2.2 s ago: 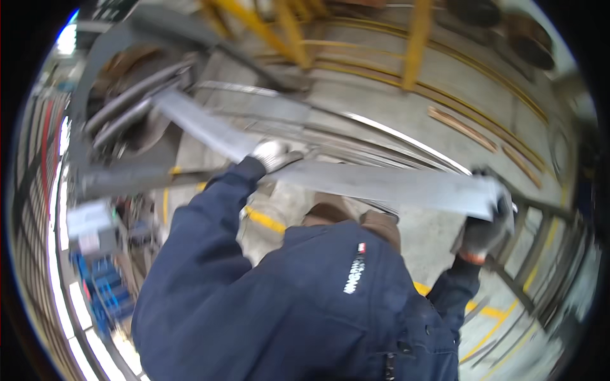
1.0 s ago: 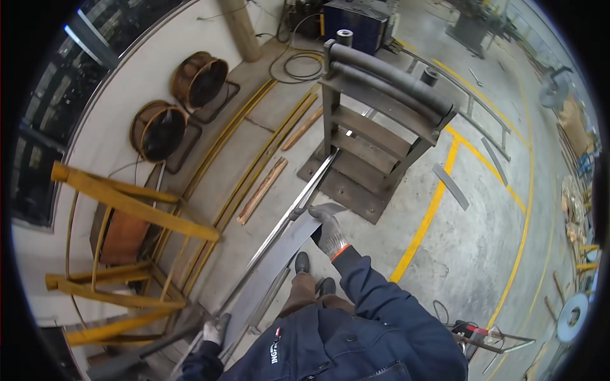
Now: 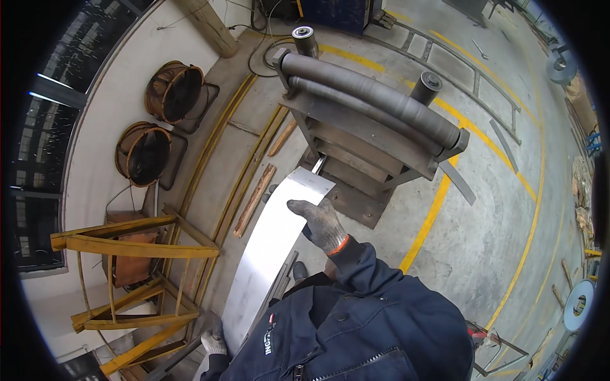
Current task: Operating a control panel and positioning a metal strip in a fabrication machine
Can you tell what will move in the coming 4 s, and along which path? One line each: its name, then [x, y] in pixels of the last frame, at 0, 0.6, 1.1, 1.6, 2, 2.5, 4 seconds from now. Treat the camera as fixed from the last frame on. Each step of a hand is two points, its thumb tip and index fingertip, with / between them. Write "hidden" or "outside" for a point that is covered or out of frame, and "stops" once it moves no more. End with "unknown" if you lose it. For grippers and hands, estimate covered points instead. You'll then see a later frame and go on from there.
long silver metal strip: [259, 262] [279, 245] [289, 216] [304, 199] [302, 152] [312, 126] [366, 61]
left hand: [217, 320]/[219, 333] [230, 296]/[230, 304] [246, 261]/[246, 275] [267, 217]/[265, 238] [272, 190]/[252, 198] [324, 108]/[297, 113] [378, 31]/[374, 42]
right hand: [292, 207]/[289, 194] [333, 160]/[329, 151] [350, 109]/[341, 112] [445, 67]/[433, 66] [360, 65]/[362, 76] [364, 69]/[374, 78] [399, 25]/[403, 28]

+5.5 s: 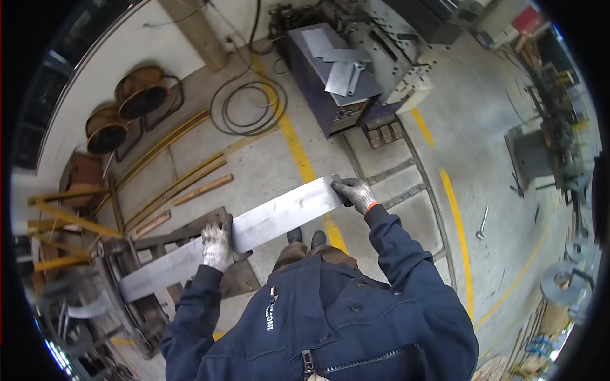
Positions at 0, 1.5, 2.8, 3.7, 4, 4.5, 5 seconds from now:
long silver metal strip: [195, 255] [291, 210] [371, 156] [296, 213] [304, 176] [386, 128] [387, 128]
left hand: [247, 255]/[226, 217] [347, 208]/[333, 171] [414, 152]/[408, 120] [418, 154]/[415, 124] [409, 141]/[398, 113] [416, 123]/[413, 90] [423, 122]/[420, 91]
right hand: [335, 181]/[337, 188] [414, 151]/[412, 155] [460, 59]/[460, 53] [415, 35]/[409, 29] [426, 39]/[422, 31] [433, 46]/[435, 45] [447, 60]/[448, 60]

